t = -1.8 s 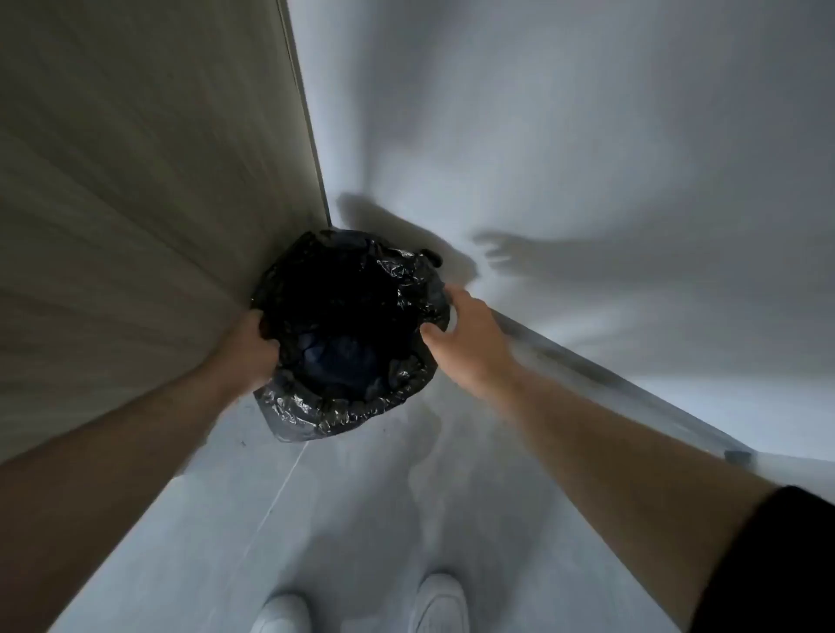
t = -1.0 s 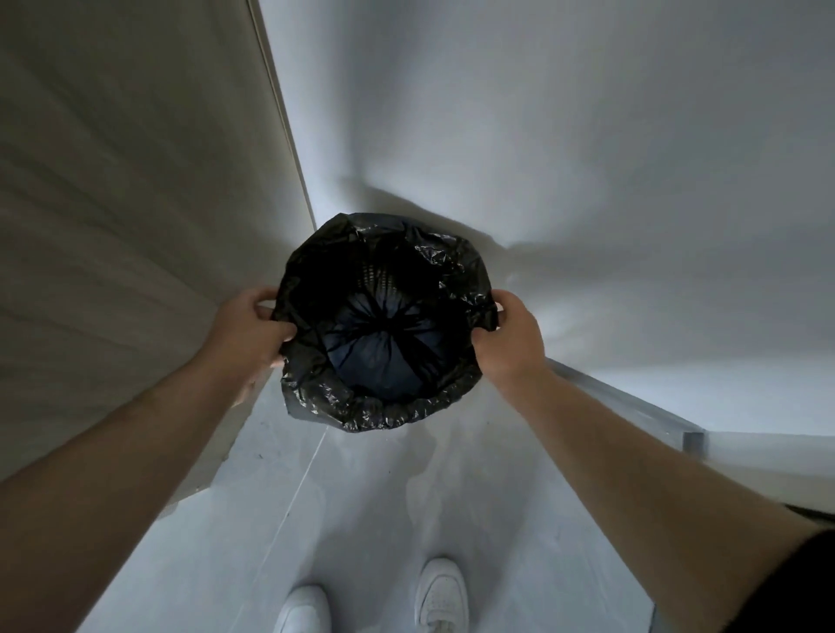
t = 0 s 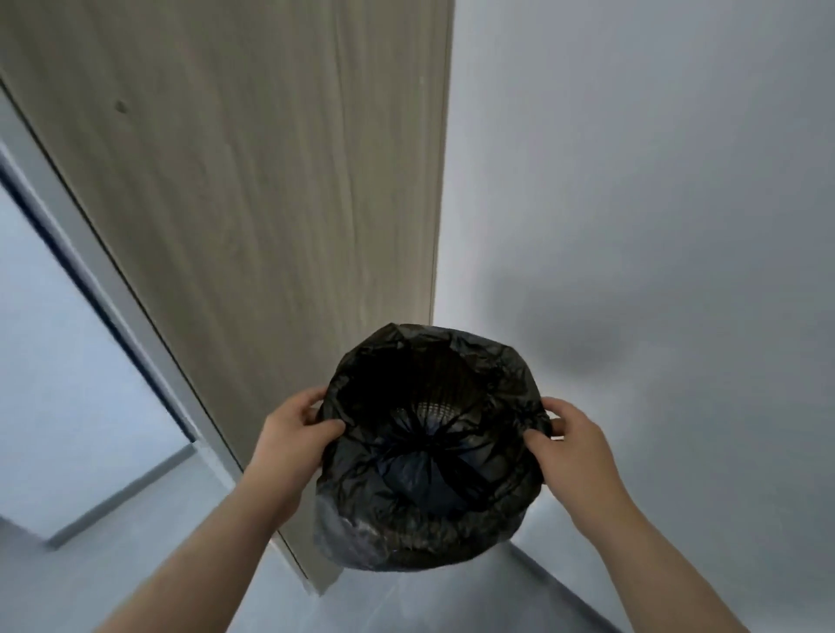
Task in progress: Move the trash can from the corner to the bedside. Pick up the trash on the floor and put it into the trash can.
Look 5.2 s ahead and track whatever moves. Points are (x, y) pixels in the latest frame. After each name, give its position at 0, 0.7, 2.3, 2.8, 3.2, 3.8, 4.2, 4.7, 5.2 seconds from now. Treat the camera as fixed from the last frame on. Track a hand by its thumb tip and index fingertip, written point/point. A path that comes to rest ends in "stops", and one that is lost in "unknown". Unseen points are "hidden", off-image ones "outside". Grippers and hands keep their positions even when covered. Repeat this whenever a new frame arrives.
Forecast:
trash can with black liner: (431, 446) outside outside outside outside outside outside stops
right hand: (526, 430)/(522, 401) outside outside outside outside outside outside outside outside

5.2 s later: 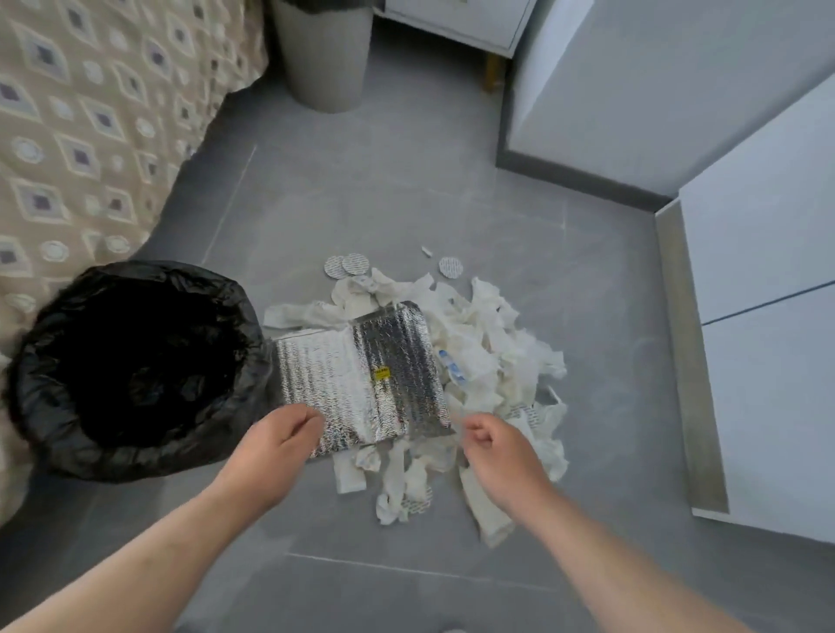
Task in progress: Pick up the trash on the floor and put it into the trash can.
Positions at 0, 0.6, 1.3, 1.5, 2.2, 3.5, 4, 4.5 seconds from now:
silver foil insulated bag: (361, 380) (357, 388) (399, 371) (395, 366) (372, 354) (327, 242) (114, 227) (161, 337)
tissue bunch with blue wrapper: (454, 367) (454, 367) (454, 367) (454, 367) (429, 391) (417, 339) (412, 315) (405, 313)
left hand: (319, 421)/(312, 445) (311, 410)/(289, 414) (447, 385)/(415, 354) (462, 389)/(420, 351) (397, 368)/(400, 357) (304, 248)/(317, 229) (69, 259)/(64, 236) (108, 378)/(110, 381)
right hand: (466, 435)/(455, 416) (436, 355)/(427, 349) (476, 375)/(465, 364) (478, 375)/(466, 361) (440, 392)/(450, 343) (444, 329)/(439, 331) (433, 310)/(430, 303) (423, 306)/(413, 301)

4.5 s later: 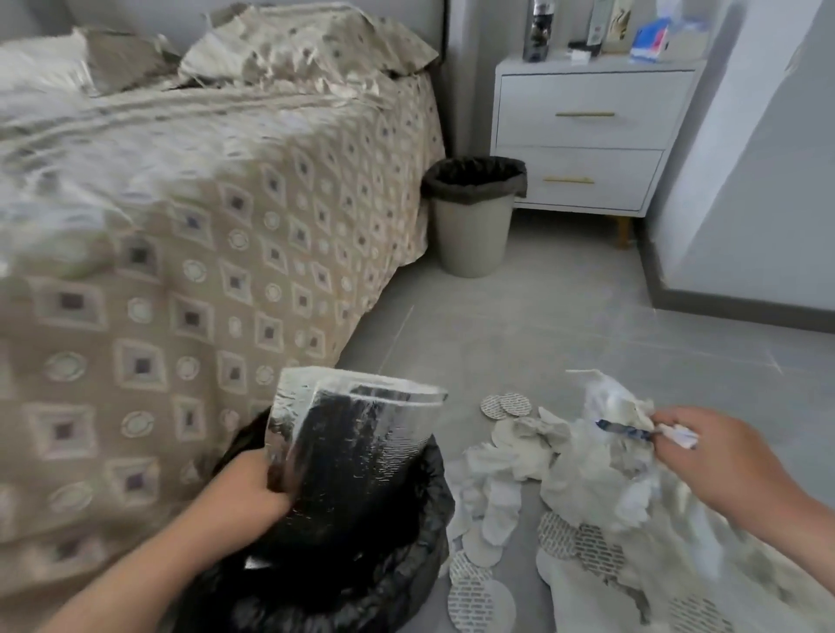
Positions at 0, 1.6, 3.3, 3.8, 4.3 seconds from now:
silver foil insulated bag: (350, 457) (403, 515) stops
tissue bunch with blue wrapper: (624, 450) (531, 339) (402, 469) stops
crumpled white tissue wad: hidden hidden (597, 481) (597, 481) (607, 498)
left hand: (286, 505)/(290, 508) (331, 446)/(349, 405) (520, 424)/(519, 398) (695, 517)/(629, 437) (642, 525)/(638, 515)
right hand: (654, 439)/(638, 431) (527, 304)/(535, 294) (739, 516)/(727, 478) (807, 537)/(795, 503) (766, 552)/(759, 494)

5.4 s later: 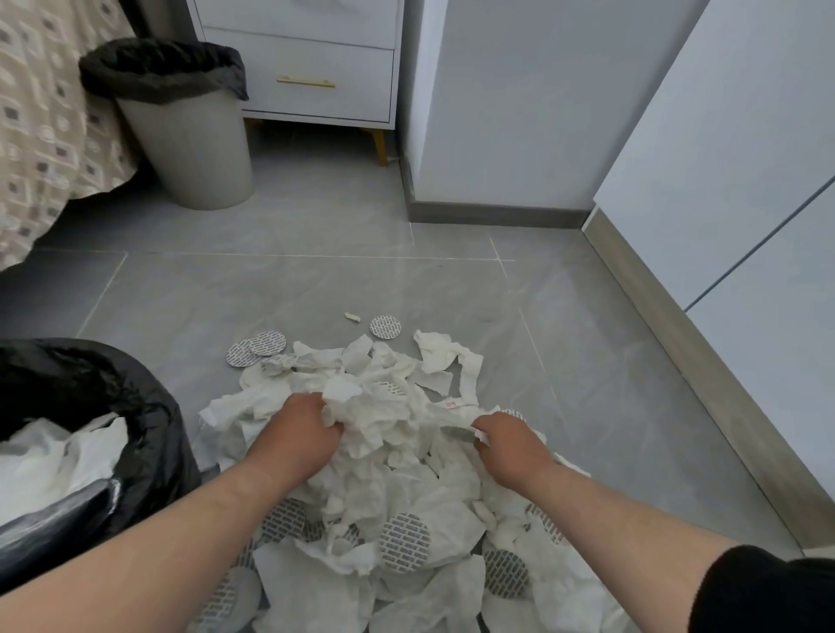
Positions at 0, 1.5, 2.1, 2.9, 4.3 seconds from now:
crumpled white tissue wad: (355, 411) outside outside outside hidden
white tissue with printed round seal: (476, 420) (195, 290) (24, 287) outside outside
left hand: (339, 417)/(337, 425) outside outside outside (369, 502)/(352, 416)
right hand: (481, 439)/(475, 451) (231, 311)/(220, 298) (96, 309)/(82, 299) outside (368, 451)/(377, 414)

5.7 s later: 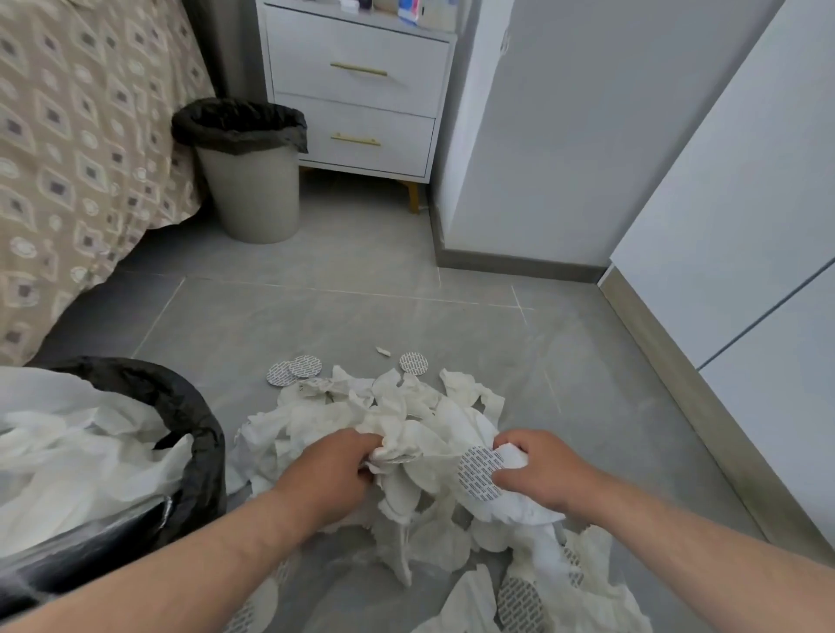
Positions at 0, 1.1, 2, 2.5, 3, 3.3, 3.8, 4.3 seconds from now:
bunch of tissues and white round pads: (398, 470) (295, 346) outside (28, 456) (65, 480) (22, 497) (22, 497) hidden
crumpled tissues with printed round seal: (485, 472) (471, 428) (298, 335) (154, 300) (158, 321) (110, 330) (65, 485) (63, 521)
left hand: (370, 466)/(384, 469) (268, 343)/(251, 365) outside outside (51, 518)/(72, 430) outside outside outside
right hand: (493, 477)/(490, 464) (483, 439)/(478, 414) (306, 346)/(300, 321) (129, 297)/(117, 258) (117, 321)/(112, 288) (59, 332)/(42, 307) (17, 492)/(28, 438) outside

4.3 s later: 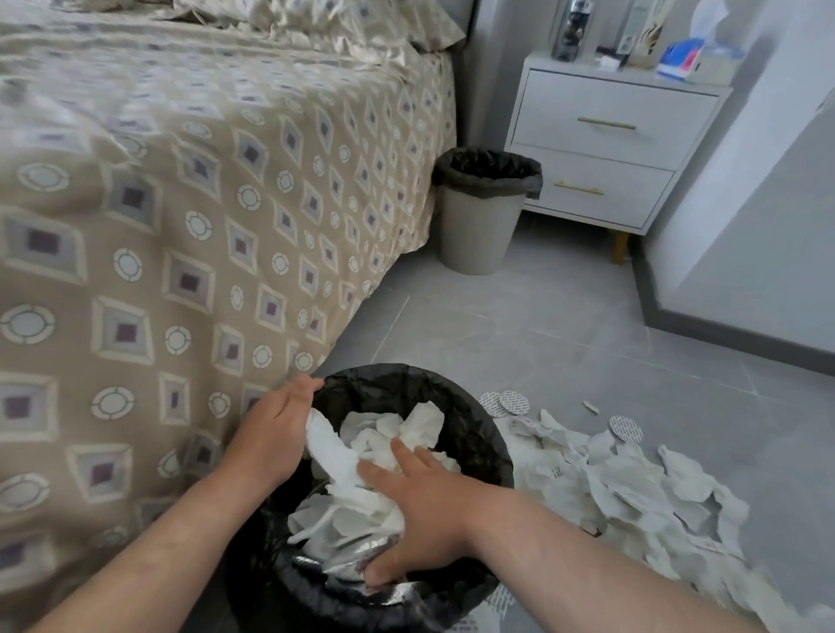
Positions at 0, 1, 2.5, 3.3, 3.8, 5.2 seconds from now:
crumpled tissues with printed round seal: (359, 489) (361, 462) (361, 462) (361, 462) (361, 462) hidden
handful of white tissue scraps: hidden (560, 509) (613, 522) (678, 401) (468, 406) (348, 468)
tissue scraps with printed round seal: hidden (759, 589) outside (744, 465) (687, 453) (414, 443)
left hand: (304, 377)/(328, 374) (609, 591)/(579, 510) (590, 530)/(590, 530) (649, 392)/(660, 393) (441, 392)/(449, 389) (311, 386)/(319, 399)
right hand: (373, 579)/(357, 454) (787, 617)/(750, 603) outside (736, 479)/(750, 476) (672, 461)/(685, 442) (403, 466)/(401, 421)

